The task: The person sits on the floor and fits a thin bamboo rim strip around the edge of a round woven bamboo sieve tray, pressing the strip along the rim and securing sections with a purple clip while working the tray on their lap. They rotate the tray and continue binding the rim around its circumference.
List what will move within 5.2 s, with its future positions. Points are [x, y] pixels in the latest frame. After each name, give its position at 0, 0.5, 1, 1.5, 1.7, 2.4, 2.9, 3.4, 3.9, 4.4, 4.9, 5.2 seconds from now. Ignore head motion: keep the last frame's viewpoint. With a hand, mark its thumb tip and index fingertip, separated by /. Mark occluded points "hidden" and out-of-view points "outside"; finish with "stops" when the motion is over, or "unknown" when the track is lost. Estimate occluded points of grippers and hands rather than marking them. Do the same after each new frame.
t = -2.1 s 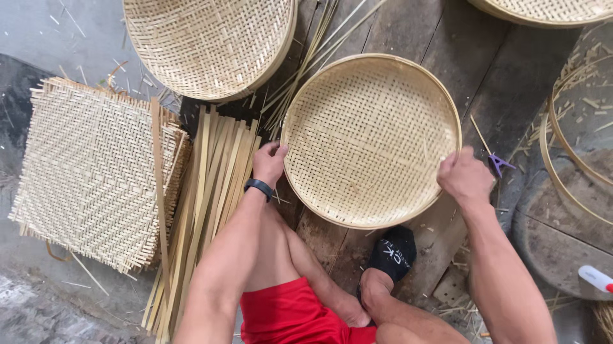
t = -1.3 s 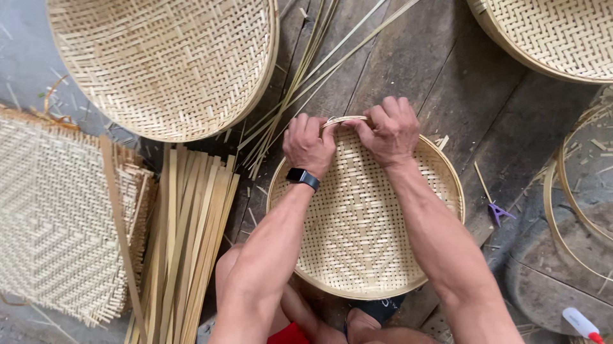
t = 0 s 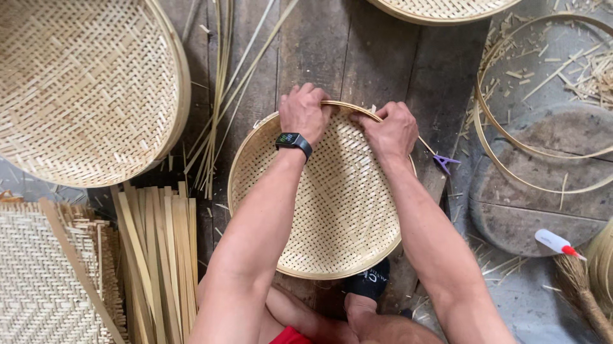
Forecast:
round woven bamboo sieve tray: [322, 189] [322, 188] [318, 170] [319, 149] [319, 147] [322, 145] [318, 148] [322, 152] [326, 157] stops
left hand: [330, 108]/[327, 100] [322, 102]/[313, 77] [222, 187]/[222, 176] [229, 177]/[231, 170] [232, 182]/[239, 181] [230, 180]/[238, 175] [243, 168]/[235, 161] [249, 181]/[239, 176] [229, 126]/[238, 147] [225, 155]/[235, 160] [227, 170]/[237, 169] [239, 178]/[239, 172]
right hand: [355, 119]/[377, 124] [377, 143]/[395, 133] [405, 204]/[404, 195] [391, 201]/[389, 195] [383, 204]/[382, 199] [381, 201]/[379, 201] [397, 190]/[400, 185] [392, 191]/[394, 183] [392, 200]/[392, 189] [393, 199]/[392, 188] [394, 198]/[391, 191] [395, 198]/[388, 193]

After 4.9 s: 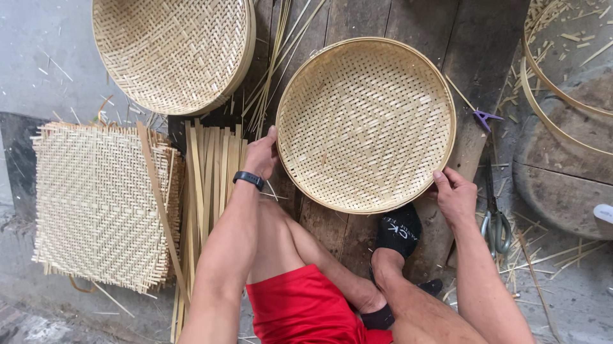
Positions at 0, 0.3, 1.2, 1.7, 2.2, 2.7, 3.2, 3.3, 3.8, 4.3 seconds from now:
round woven bamboo sieve tray: [366, 125] [366, 125] [366, 118] [364, 119] [368, 122] [375, 121] [375, 120] [376, 120] [386, 116] outside
left hand: [276, 126]/[284, 130] [285, 137]/[286, 134] [305, 181]/[307, 184] [306, 185]/[306, 192] [317, 192]/[316, 195] [293, 157]/[297, 156] [290, 113]/[292, 114] [290, 113]/[292, 115] [275, 168]/[270, 159] [281, 229]/[282, 216]
right hand: [435, 172]/[432, 165] [436, 171]/[429, 168] [430, 178]/[434, 170] [422, 180]/[424, 183] [421, 187]/[430, 180] [440, 171]/[447, 153] [443, 166]/[454, 148] [443, 164]/[449, 148] [443, 173]/[447, 164] [415, 152]/[412, 141]

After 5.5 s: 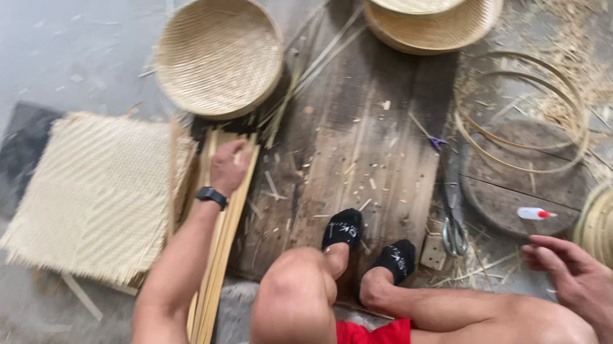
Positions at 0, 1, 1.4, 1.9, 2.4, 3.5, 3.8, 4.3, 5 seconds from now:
round woven bamboo sieve tray: [218, 57] [208, 33] [318, 86] [357, 149] [342, 156] [350, 154] [349, 155] stops
thin bamboo rim hoop: [519, 99] [519, 99] [519, 99] [519, 99] [519, 99] [491, 114] [393, 143] [358, 147] [355, 157]
left hand: [248, 151]/[244, 140] [215, 61]/[216, 67] [281, 140]/[286, 142] [299, 190]/[312, 188] [284, 177]/[284, 174] [283, 166]/[290, 165] [268, 162]/[285, 165] [273, 156]/[290, 158] [270, 156]/[283, 161]
right hand: [543, 251]/[534, 240] [364, 279]/[364, 278] [537, 287]/[525, 280] [605, 330]/[592, 320] [523, 236]/[525, 228] [577, 172]/[573, 163] [498, 163]/[496, 155] [425, 170]/[428, 166] [426, 176]/[428, 171]

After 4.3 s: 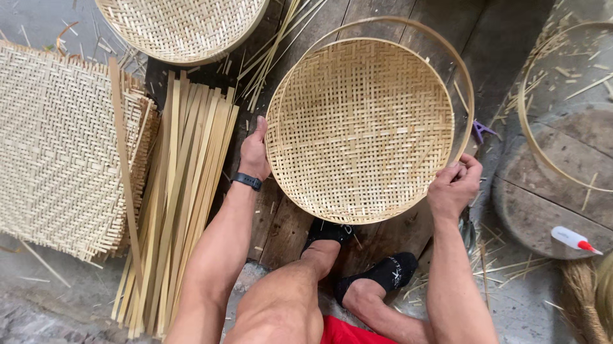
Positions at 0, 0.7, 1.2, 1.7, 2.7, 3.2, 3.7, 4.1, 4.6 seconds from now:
round woven bamboo sieve tray: [359, 131] [357, 131] [357, 134] [360, 136] [359, 142] [361, 146] [361, 130] [352, 129] [349, 124]
thin bamboo rim hoop: [374, 117] [365, 138] [357, 145] [359, 140] [359, 149] [359, 150] [358, 135] [352, 137] [353, 131]
purple clip: [482, 130] [482, 130] [482, 130] [482, 130] [482, 130] [388, 51] [361, 34] stops
left hand: [260, 118]/[283, 119] [256, 119]/[274, 123] [325, 77]/[321, 29] [330, 62]/[334, 42] [332, 61]/[338, 50] [349, 59]/[357, 52] [342, 56]/[342, 23] [291, 226]/[292, 194] [297, 208]/[288, 194]
right hand: [454, 162]/[459, 156] [453, 172]/[458, 165] [433, 194]/[440, 189] [435, 189]/[441, 182] [480, 149]/[501, 133] [402, 63]/[399, 51] [363, 186]/[367, 156] [352, 231]/[360, 226] [353, 225]/[358, 219]

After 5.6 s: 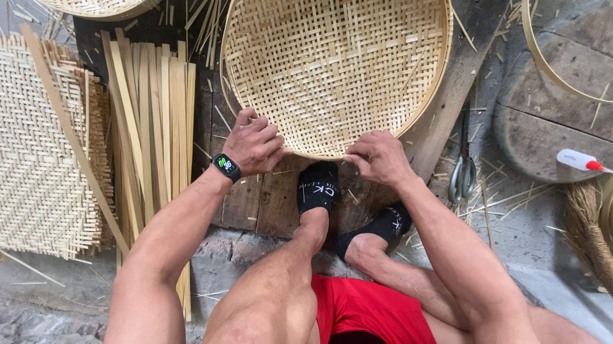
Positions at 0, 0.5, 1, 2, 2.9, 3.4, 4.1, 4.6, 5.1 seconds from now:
round woven bamboo sieve tray: [337, 50] [338, 52] [337, 45] [338, 51] [345, 74] [342, 79] [335, 79] [340, 82] [340, 81]
thin bamboo rim hoop: [335, 52] [338, 53] [337, 47] [338, 53] [345, 74] [342, 79] [335, 79] [340, 82] [340, 81]
left hand: [290, 149]/[277, 142] [290, 151]/[272, 142] [284, 155]/[276, 138] [294, 150]/[282, 149] [294, 175]/[279, 149] [292, 180]/[274, 163] stops
right hand: [348, 158]/[351, 152] [347, 157]/[355, 141] [370, 147]/[359, 144] [349, 156]/[356, 146] [364, 126]/[371, 101] outside outside [429, 29]/[447, 22] [417, 26]/[440, 6]

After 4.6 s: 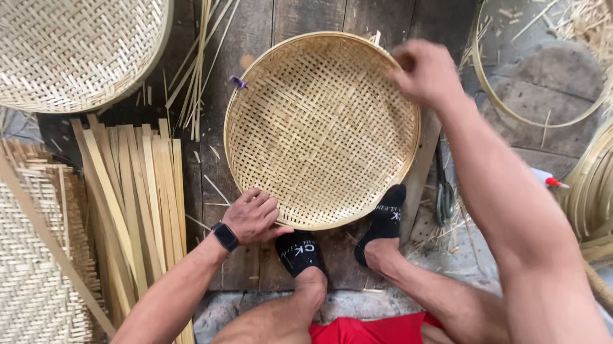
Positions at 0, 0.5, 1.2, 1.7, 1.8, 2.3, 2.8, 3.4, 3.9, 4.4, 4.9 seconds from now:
purple clip: [238, 82] [238, 82] [238, 82] [238, 82] [238, 82] [238, 82] [238, 82] [238, 82] [238, 82] [248, 70] [243, 70]
right hand: [393, 77]/[407, 71] [383, 77]/[400, 60] [370, 59]/[381, 51] [413, 120]/[422, 120] [412, 118]/[423, 123] [327, 225]/[328, 217] [329, 221]/[329, 216] [334, 219]/[336, 218] [281, 135]/[263, 102] [261, 83]/[246, 49] [251, 78]/[237, 55]

